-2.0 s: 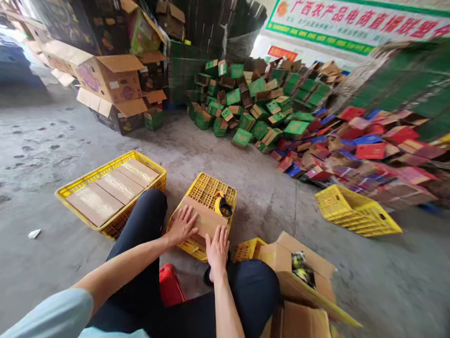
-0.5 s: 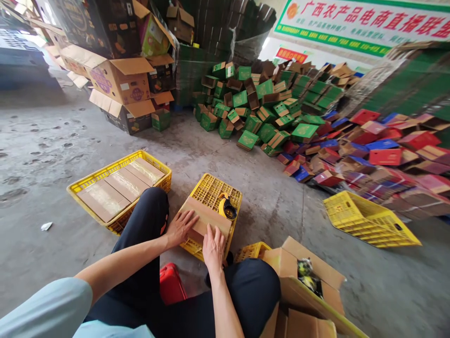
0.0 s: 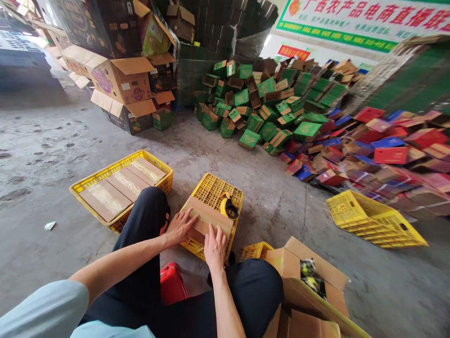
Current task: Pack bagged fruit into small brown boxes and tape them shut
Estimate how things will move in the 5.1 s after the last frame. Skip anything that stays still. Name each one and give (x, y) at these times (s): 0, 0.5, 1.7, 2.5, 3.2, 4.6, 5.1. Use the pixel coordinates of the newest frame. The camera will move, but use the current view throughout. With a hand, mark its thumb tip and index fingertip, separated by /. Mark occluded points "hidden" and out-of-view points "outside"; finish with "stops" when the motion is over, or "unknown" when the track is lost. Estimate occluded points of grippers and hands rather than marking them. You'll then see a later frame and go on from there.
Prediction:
left hand: (188, 230)/(198, 215) (187, 232)/(198, 218) (199, 237)/(206, 223) (198, 222)/(198, 209) (196, 215)/(197, 207) (204, 240)/(207, 223) (201, 240)/(205, 225)
right hand: (209, 234)/(210, 224) (209, 234)/(210, 224) (205, 234)/(205, 222) (213, 227)/(224, 221) (197, 222)/(199, 211) (211, 239)/(222, 232) (208, 242)/(217, 233)

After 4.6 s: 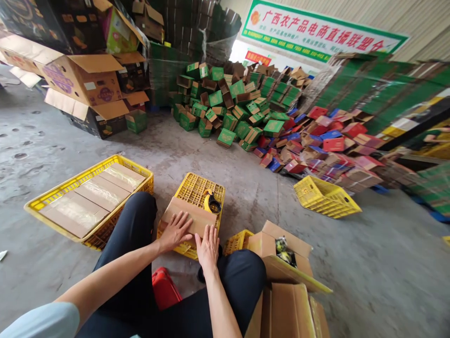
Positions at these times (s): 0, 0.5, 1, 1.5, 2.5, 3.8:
small brown taped cardboard box: (190, 221) (189, 221) (189, 222) (189, 222) (192, 220) (199, 225)
left hand: (191, 236)/(192, 220) (188, 236)/(191, 221) (189, 239)/(191, 224) (185, 232)/(192, 224) (181, 224)/(184, 212) (184, 214)/(181, 205)
right hand: (197, 235)/(207, 226) (194, 238)/(203, 228) (194, 238)/(201, 228) (189, 235)/(190, 223) (183, 221)/(189, 211) (222, 226)/(226, 219)

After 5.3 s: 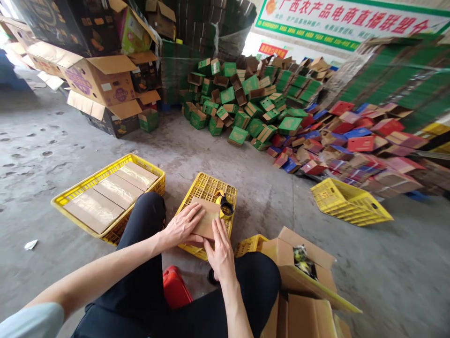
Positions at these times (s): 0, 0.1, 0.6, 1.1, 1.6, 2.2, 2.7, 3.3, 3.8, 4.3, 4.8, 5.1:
left hand: (204, 242)/(205, 212) (204, 242)/(205, 212) (204, 241)/(205, 219) (203, 240)/(205, 218) (205, 246)/(206, 214) (204, 245)/(205, 212) (188, 241)/(194, 219) (192, 235)/(196, 218) (192, 224)/(196, 206) (191, 237)/(195, 211) (203, 239)/(208, 218) (202, 240)/(206, 218)
right hand: (208, 237)/(215, 218) (208, 237)/(215, 219) (210, 240)/(210, 225) (215, 225)/(212, 214) (213, 223)/(216, 209) (205, 227)/(208, 213) (205, 228)/(209, 214) (201, 216)/(200, 208) (198, 220)/(200, 207) (198, 238)/(199, 221) (203, 236)/(204, 220) (217, 220)/(215, 208)

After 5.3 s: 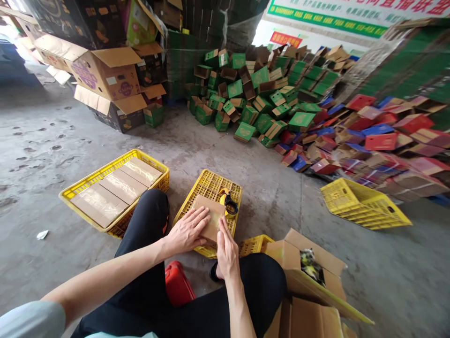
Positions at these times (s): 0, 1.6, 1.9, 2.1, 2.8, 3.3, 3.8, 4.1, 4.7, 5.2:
small brown taped cardboard box: (208, 220) (200, 220) (192, 216) (191, 216) (204, 226) stops
left hand: (205, 241)/(209, 218) (204, 245)/(208, 216) (195, 231)/(195, 208) (191, 225)/(187, 204) (185, 221)/(182, 205) (196, 245)/(188, 218) (196, 245)/(198, 227) (196, 243)/(203, 230) (196, 241)/(199, 228) (184, 226)/(183, 213)

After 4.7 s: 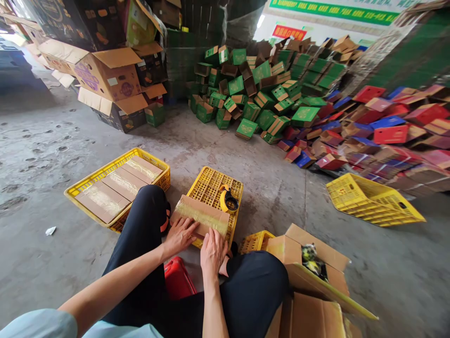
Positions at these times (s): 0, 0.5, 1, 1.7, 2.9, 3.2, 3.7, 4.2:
small brown taped cardboard box: (200, 221) (202, 221) (208, 221) stops
left hand: (196, 236)/(199, 223) (184, 221)/(183, 209) (193, 227)/(190, 211) (198, 229)/(201, 216) (196, 217)/(194, 205) (198, 221)/(197, 208) (202, 229)/(205, 218) (199, 224)/(201, 213)
right hand: (209, 235)/(210, 227) (220, 239)/(222, 232) (221, 237)/(227, 232) (200, 223)/(206, 213) (218, 226)/(230, 224) (215, 227)/(226, 222) (206, 229)/(213, 220) (213, 227)/(221, 222)

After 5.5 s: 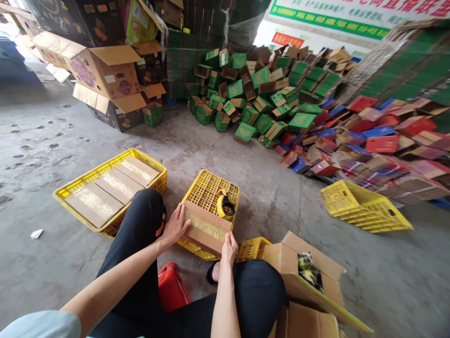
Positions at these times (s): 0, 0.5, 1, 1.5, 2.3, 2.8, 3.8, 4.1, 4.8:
left hand: (189, 220)/(185, 204) (190, 220)/(185, 205) (190, 222)/(184, 206) (190, 222)/(184, 206) (190, 222)/(183, 206) (189, 219)/(183, 206) (177, 208)/(184, 207) (180, 209)/(184, 205) (183, 213)/(183, 206)
right hand: (229, 232)/(229, 231) (226, 237)/(229, 236) (225, 244)/(225, 241) (218, 242)/(227, 236) (200, 235)/(205, 228) (190, 234)/(195, 224) (181, 226)/(184, 215) (202, 238)/(209, 229) (200, 236)/(207, 227)

